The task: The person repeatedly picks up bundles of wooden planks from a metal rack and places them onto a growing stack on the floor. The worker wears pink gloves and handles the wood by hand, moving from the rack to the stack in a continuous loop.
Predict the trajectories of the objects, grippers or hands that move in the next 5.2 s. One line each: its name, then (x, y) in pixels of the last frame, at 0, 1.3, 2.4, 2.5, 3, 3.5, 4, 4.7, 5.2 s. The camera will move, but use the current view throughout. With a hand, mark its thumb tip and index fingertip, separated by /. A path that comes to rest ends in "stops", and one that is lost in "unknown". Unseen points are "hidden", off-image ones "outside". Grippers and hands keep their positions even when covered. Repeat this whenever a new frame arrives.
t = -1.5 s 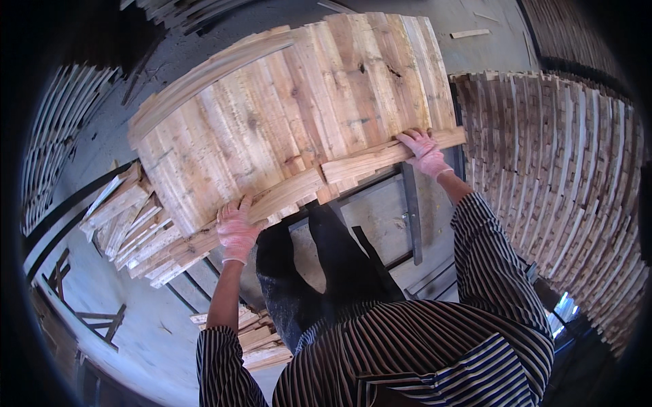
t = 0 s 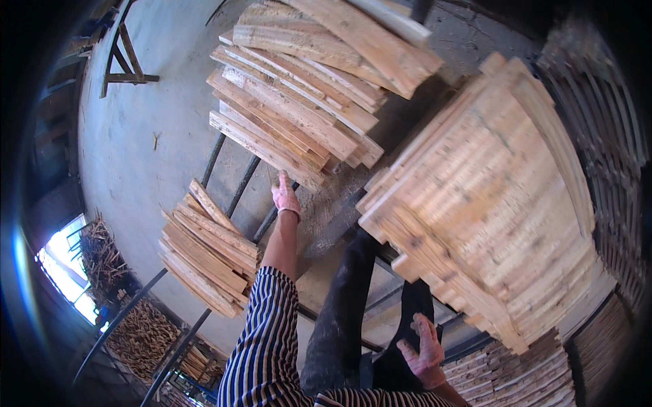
wide knotty wooden plank: (267, 151) (308, 194) (595, 230) (588, 236) (559, 275) (568, 272) (574, 277) (574, 277) hidden
narrow pale wooden plank: hidden (244, 141) hidden (639, 216) (567, 158) (556, 155) (605, 225) (569, 304) (576, 290)
left hand: (287, 169)/(283, 177) (280, 156)/(287, 157) (605, 280)/(584, 176) (594, 253)/(575, 158) (542, 153)/(564, 125) (527, 151)/(545, 125) (583, 237)/(577, 199) (435, 181)/(413, 156) (376, 62)/(393, 89)
right hand: (399, 344)/(420, 317) (304, 239)/(318, 212) (560, 345)/(607, 285) (556, 336)/(598, 283) (558, 288)/(573, 268) (568, 280)/(574, 266) (568, 285)/(588, 271) (547, 292)/(569, 287) (440, 33)/(462, 35)

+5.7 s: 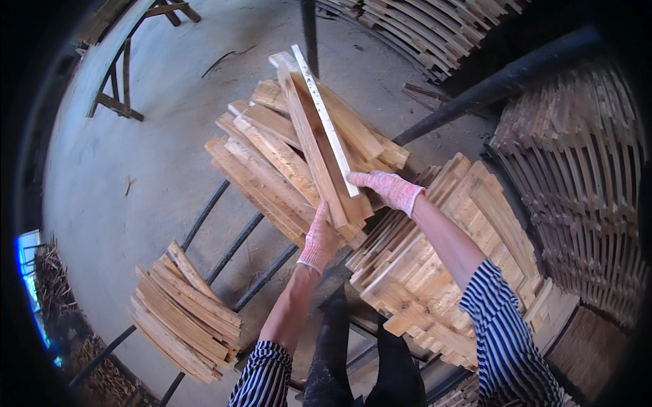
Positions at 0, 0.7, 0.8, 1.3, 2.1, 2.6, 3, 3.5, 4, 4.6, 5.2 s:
bundle of pale wooden planks: (318, 153) (276, 182) (268, 211) outside (308, 244) (257, 276) (288, 192) (269, 208) (317, 288) (534, 222) (561, 268)
pair of white-edged wooden planks: (326, 122) (326, 138) (312, 151) (336, 151) (333, 185) (323, 167) (319, 139) (289, 201) (351, 296) (590, 267) (569, 304)
left hand: (324, 198)/(343, 196) (282, 245)/(289, 235) (283, 274)/(286, 259) outside (289, 248)/(322, 241) (272, 309)/(274, 296) (300, 215)/(298, 210) (276, 223)/(289, 221) (346, 332)/(350, 307) (521, 346)/(509, 290) (542, 323)/(551, 281)
right hand: (348, 178)/(358, 183) (337, 182)/(340, 185) (330, 194)/(337, 194) (362, 191)/(361, 193) (314, 307)/(332, 292) (334, 214)/(349, 172) (347, 189)/(365, 156) (303, 228)/(314, 215) (373, 326)/(370, 293) (513, 328)/(527, 278) (528, 330)/(539, 292)

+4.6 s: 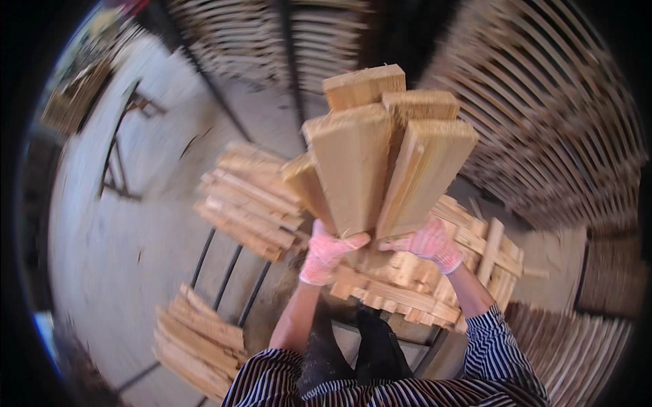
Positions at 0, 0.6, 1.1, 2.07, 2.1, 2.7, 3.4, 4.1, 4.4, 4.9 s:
narrow pale wooden plank: (488, 259) (488, 259) (488, 259) (488, 259) (488, 259) (488, 259) (488, 259) (445, 258) (425, 254) hidden
bundle of pale wooden planks: (341, 168) (442, 196) (392, 241) (377, 226) (369, 225) stops
pair of white-edged wooden planks: (420, 173) (471, 219) (463, 266) (463, 265) (463, 265) (446, 256) (421, 247) (408, 245) stops
left hand: (372, 241)/(355, 212) (433, 238)/(423, 205) (399, 227)/(380, 211) (364, 217)/(355, 196) (360, 217)/(351, 194) (358, 215)/(350, 188) (358, 212)/(340, 195) (363, 213)/(354, 207) (369, 216)/(342, 203) (282, 215)/(272, 225)
right hand: (386, 241)/(394, 209) (434, 253)/(446, 225) (459, 263)/(477, 261) (386, 244)/(407, 228) (398, 245)/(420, 231) (423, 249)/(441, 236) (415, 247)/(432, 236) (433, 263)/(451, 253) (403, 246)/(421, 233) (309, 205)/(323, 205)

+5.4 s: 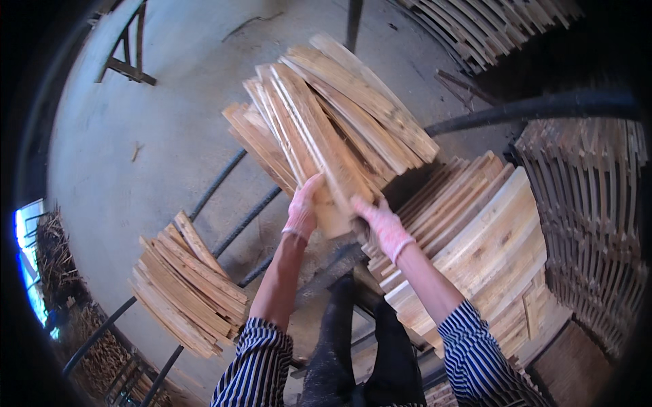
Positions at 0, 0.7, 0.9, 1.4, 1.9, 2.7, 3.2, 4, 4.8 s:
bundle of tan wooden planks: (295, 158) (305, 237) (323, 269) (501, 146) (571, 264) (490, 265) (485, 265) (507, 305) (488, 298)
small bundle of brown wooden planks: (328, 137) (352, 222) (368, 249) (595, 255) (566, 282) (508, 337) (514, 341) stops
left hand: (319, 174)/(323, 172) (349, 274)/(344, 267) (378, 325)/(359, 296) (488, 372)/(489, 301) (528, 354)/(546, 316) (513, 279)/(502, 265) (512, 277)/(501, 260) (526, 303)/(508, 293) (522, 298)/(505, 289)
right hand: (357, 193)/(370, 196) (370, 229)/(358, 234) (400, 285)/(387, 265) (523, 394)/(565, 283) (520, 332)/(559, 293) (509, 338)/(520, 344) (509, 313)/(523, 314) (511, 336)/(521, 320) (512, 335)/(523, 334)

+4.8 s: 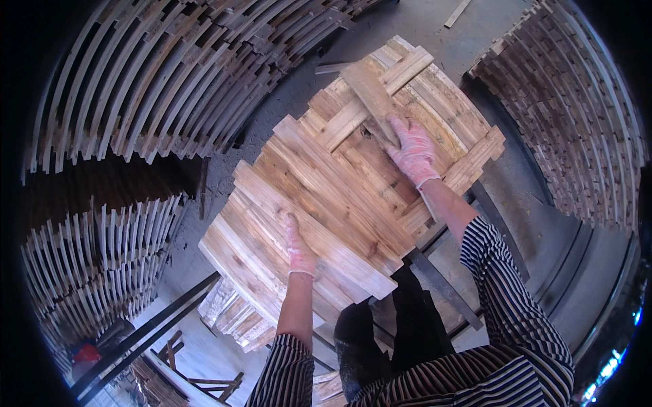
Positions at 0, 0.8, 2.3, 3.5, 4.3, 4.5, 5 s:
bundle of tan wooden planks: (314, 232) (318, 208) outside (369, 391) hidden hidden hidden
small bundle of brown wooden planks: (399, 137) (383, 157) hidden hidden hidden hidden hidden
left hand: (287, 215)/(303, 209) (299, 205)/(311, 199) outside (363, 390)/(365, 382) outside (376, 399)/(385, 400) (374, 400)/(376, 391)
right hand: (383, 150)/(387, 121) (375, 163)/(376, 136) (345, 347)/(342, 338) (388, 397)/(389, 387) (374, 385)/(359, 373) (377, 385)/(361, 373) (367, 403)/(371, 394)

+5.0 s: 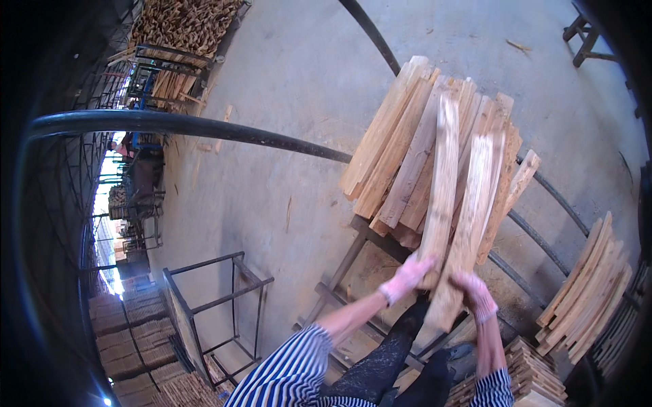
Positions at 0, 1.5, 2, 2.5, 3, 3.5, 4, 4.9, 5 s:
bundle of rough wooden planks: (458, 209) outside outside outside outside outside outside hidden hidden
bark-speckled wooden plank: (501, 188) hidden hidden hidden hidden hidden hidden (492, 197) (483, 190)
left hand: (441, 258)/(438, 252) outside outside outside outside outside outside (459, 261)/(451, 264) (455, 240)/(451, 246)
right hand: (457, 276)/(449, 265) outside outside outside outside outside outside (471, 369)/(493, 360) (484, 321)/(505, 309)

